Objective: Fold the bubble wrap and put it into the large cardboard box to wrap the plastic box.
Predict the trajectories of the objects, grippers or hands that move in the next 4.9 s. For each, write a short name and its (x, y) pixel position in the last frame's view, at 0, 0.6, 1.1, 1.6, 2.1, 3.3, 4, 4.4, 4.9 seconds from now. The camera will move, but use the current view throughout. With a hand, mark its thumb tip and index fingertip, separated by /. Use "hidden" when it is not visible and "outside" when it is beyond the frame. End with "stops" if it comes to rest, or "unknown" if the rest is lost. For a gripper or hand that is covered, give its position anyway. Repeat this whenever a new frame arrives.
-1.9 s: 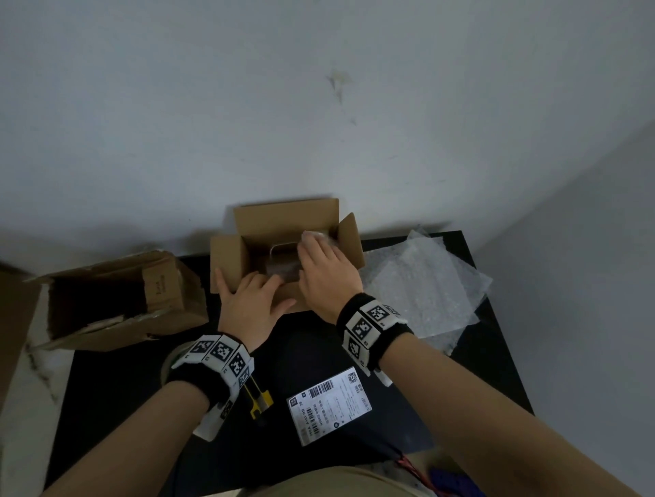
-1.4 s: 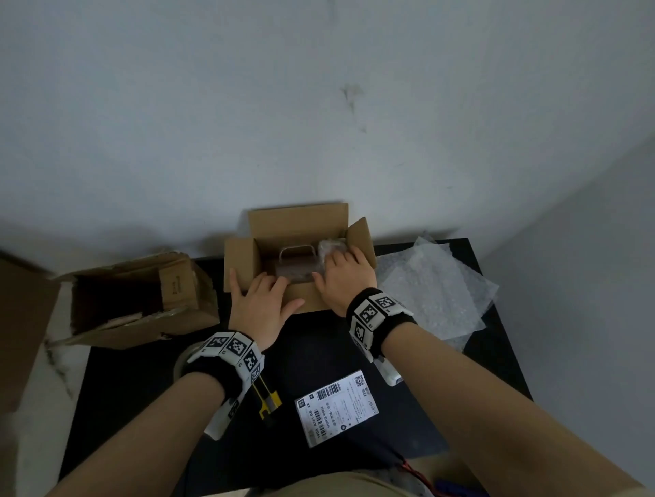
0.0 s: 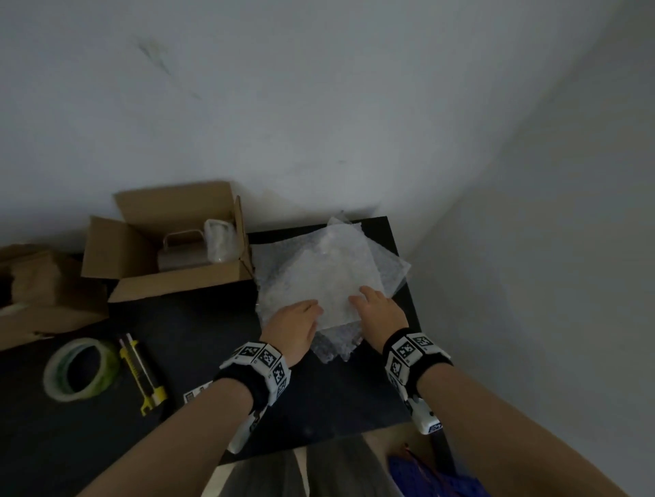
bubble wrap sheet: (325, 279) (330, 266) (288, 217) (168, 229) (113, 243) (64, 248) (115, 265) (137, 237) (139, 238)
left hand: (316, 317)/(324, 301) (320, 295)/(319, 294) (249, 214)/(253, 219) (94, 201)/(46, 140) (103, 250)/(92, 204) (30, 255)/(33, 228) (73, 243)/(78, 233) (86, 215)/(76, 209) (138, 279)/(118, 244)
right hand: (361, 316)/(351, 294) (357, 300)/(352, 283) (324, 241)/(358, 194) (249, 236)/(257, 204) (156, 197)/(159, 196) (125, 256)/(127, 241) (155, 214)/(168, 212) (176, 220)/(185, 203) (164, 211)/(163, 193)

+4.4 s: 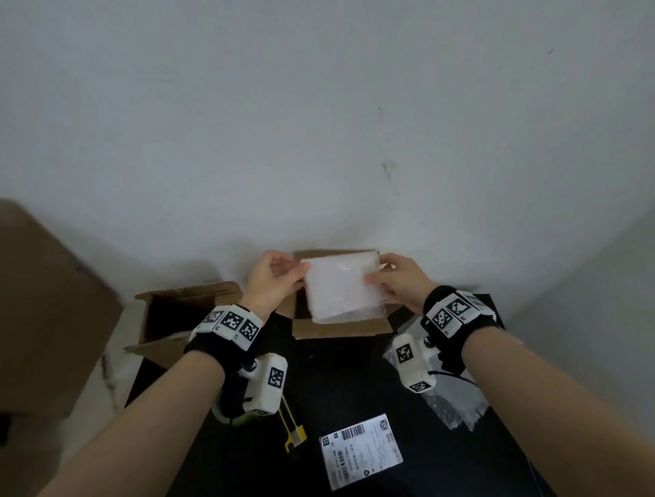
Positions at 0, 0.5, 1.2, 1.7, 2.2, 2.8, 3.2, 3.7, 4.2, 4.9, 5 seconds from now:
bubble wrap sheet: (344, 287) (329, 289) (312, 298) (308, 298) (308, 301) (304, 307) (309, 305) stops
bubble wrap sheet: (450, 379) (450, 379) (450, 379) (450, 379) (450, 379) (450, 379) (450, 379) (450, 379) (450, 379) (467, 354) (468, 354)
left hand: (307, 266)/(298, 261) (312, 321)/(299, 291) (315, 329)/(296, 305) (318, 331)/(304, 297) (318, 333)/(298, 301) (318, 335)/(298, 299) (316, 324)/(301, 295) (340, 301)/(336, 290) (448, 351)/(455, 338) (426, 339)/(421, 324) (425, 336)/(420, 325)
right hand: (364, 277)/(367, 265) (343, 270)/(342, 256) (319, 296)/(310, 293) (310, 312)/(309, 299) (318, 308)/(312, 302) (306, 313)/(302, 299) (320, 309)/(313, 303) (366, 305)/(367, 292) (482, 349)/(481, 335) (482, 383)/(484, 354) (482, 384)/(481, 359)

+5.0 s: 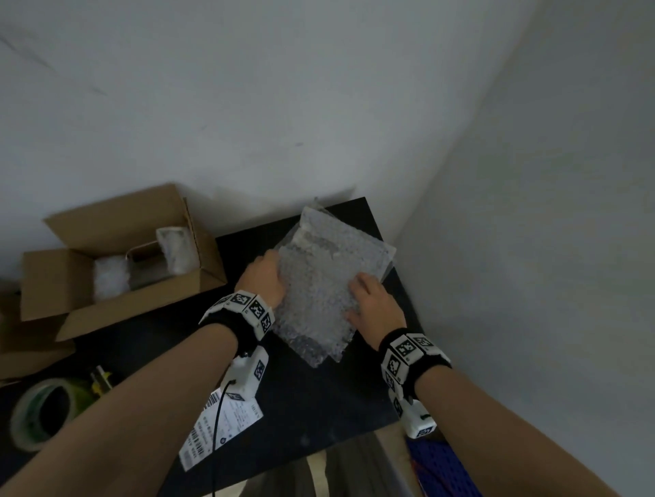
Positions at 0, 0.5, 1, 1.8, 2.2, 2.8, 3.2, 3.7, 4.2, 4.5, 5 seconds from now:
bubble wrap sheet: (327, 280) (323, 285) (272, 282) (63, 272) (40, 263) (97, 245) (119, 250) (123, 254) (119, 251) (135, 255) (147, 259)
left hand: (279, 272)/(278, 259) (280, 263)/(278, 266) (253, 241)/(249, 249) (9, 258)/outside outside (48, 311)/(73, 279) (68, 336)/(79, 318) (97, 311)/(102, 306) (90, 283)/(104, 252) (103, 291)/(116, 239) (125, 292)/(123, 249)
right hand: (348, 307)/(349, 279) (364, 294)/(364, 295) (302, 280)/(310, 251) (58, 240)/(56, 226) (52, 238)/(26, 231) (170, 275)/(154, 269) (170, 272)/(175, 271) (168, 278)/(182, 278) (155, 259)/(135, 231) (165, 260)/(147, 234) (171, 266)/(159, 234)

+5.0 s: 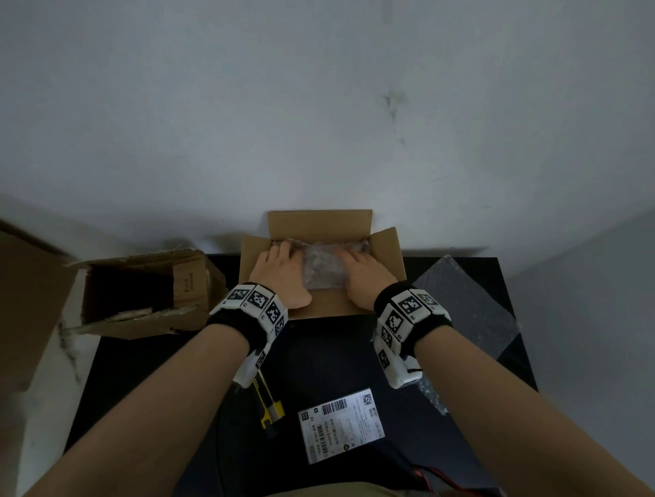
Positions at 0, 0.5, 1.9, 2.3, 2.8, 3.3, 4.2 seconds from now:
bubble wrap sheet: (455, 318) (455, 318) (455, 318) (455, 318) (457, 353) (512, 304) (317, 265)
left hand: (304, 289)/(304, 250) (301, 283)/(303, 247) (423, 341)/(434, 323) (421, 320)/(439, 302) (439, 336)/(434, 333) (470, 290)/(483, 282) (260, 306)/(285, 297)
right hand: (346, 278)/(337, 246) (365, 277)/(355, 258) (483, 361)/(487, 349) (469, 354)/(479, 326) (494, 361)/(484, 356) (577, 309)/(568, 303) (372, 329)/(369, 319)

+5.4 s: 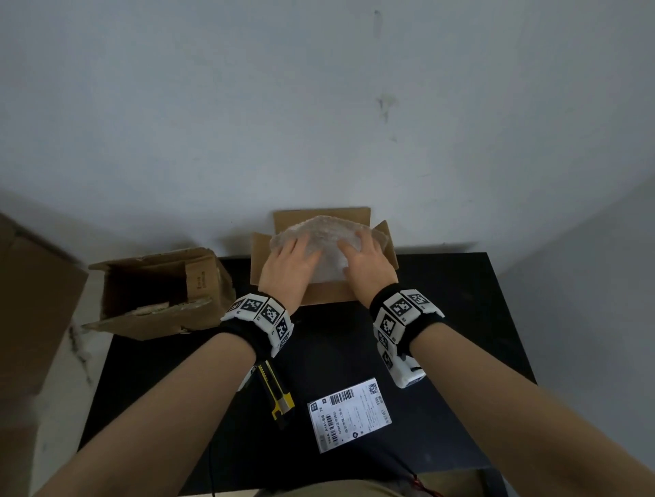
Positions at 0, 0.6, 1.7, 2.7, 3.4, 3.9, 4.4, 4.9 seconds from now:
large cardboard box: (323, 258) (323, 258) (323, 258) (323, 258) (323, 258) (323, 258) (310, 284) (312, 284)
bubble wrap sheet: (327, 247) (324, 262) (302, 286) (292, 289) (302, 284) (309, 280) stops
left hand: (303, 272)/(319, 245) (307, 276)/(313, 244) (282, 293)/(284, 273) (284, 331)/(279, 306) (287, 330)/(281, 315) (288, 328)/(280, 299) (288, 335)/(262, 266) (304, 350)/(286, 282)
right hand: (348, 266)/(339, 239) (334, 273)/(329, 249) (299, 305)/(309, 274) (306, 301)/(315, 269) (327, 295)/(339, 269) (326, 290)/(339, 262) (363, 289)/(373, 252) (335, 299)/(343, 280)

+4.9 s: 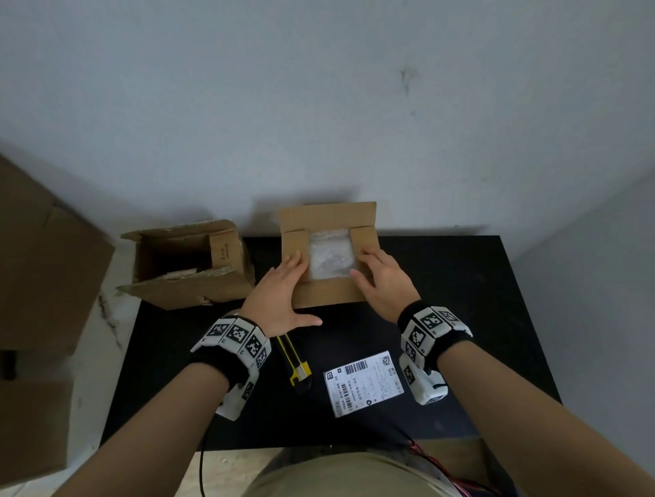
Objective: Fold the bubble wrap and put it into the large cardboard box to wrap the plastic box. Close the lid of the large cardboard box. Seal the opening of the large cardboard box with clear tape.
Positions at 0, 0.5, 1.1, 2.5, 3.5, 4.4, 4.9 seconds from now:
left hand: (323, 317)/(305, 254) (310, 270)/(296, 236) (312, 263)/(286, 198) (318, 272)/(309, 239) (313, 272)/(315, 243) (232, 359)/(240, 342) (238, 364)/(249, 352)
right hand: (352, 270)/(359, 254) (365, 254)/(359, 256) (364, 250)/(358, 198) (346, 273)/(350, 245) (349, 267)/(350, 256) (270, 349)/(277, 335) (267, 353)/(270, 341)

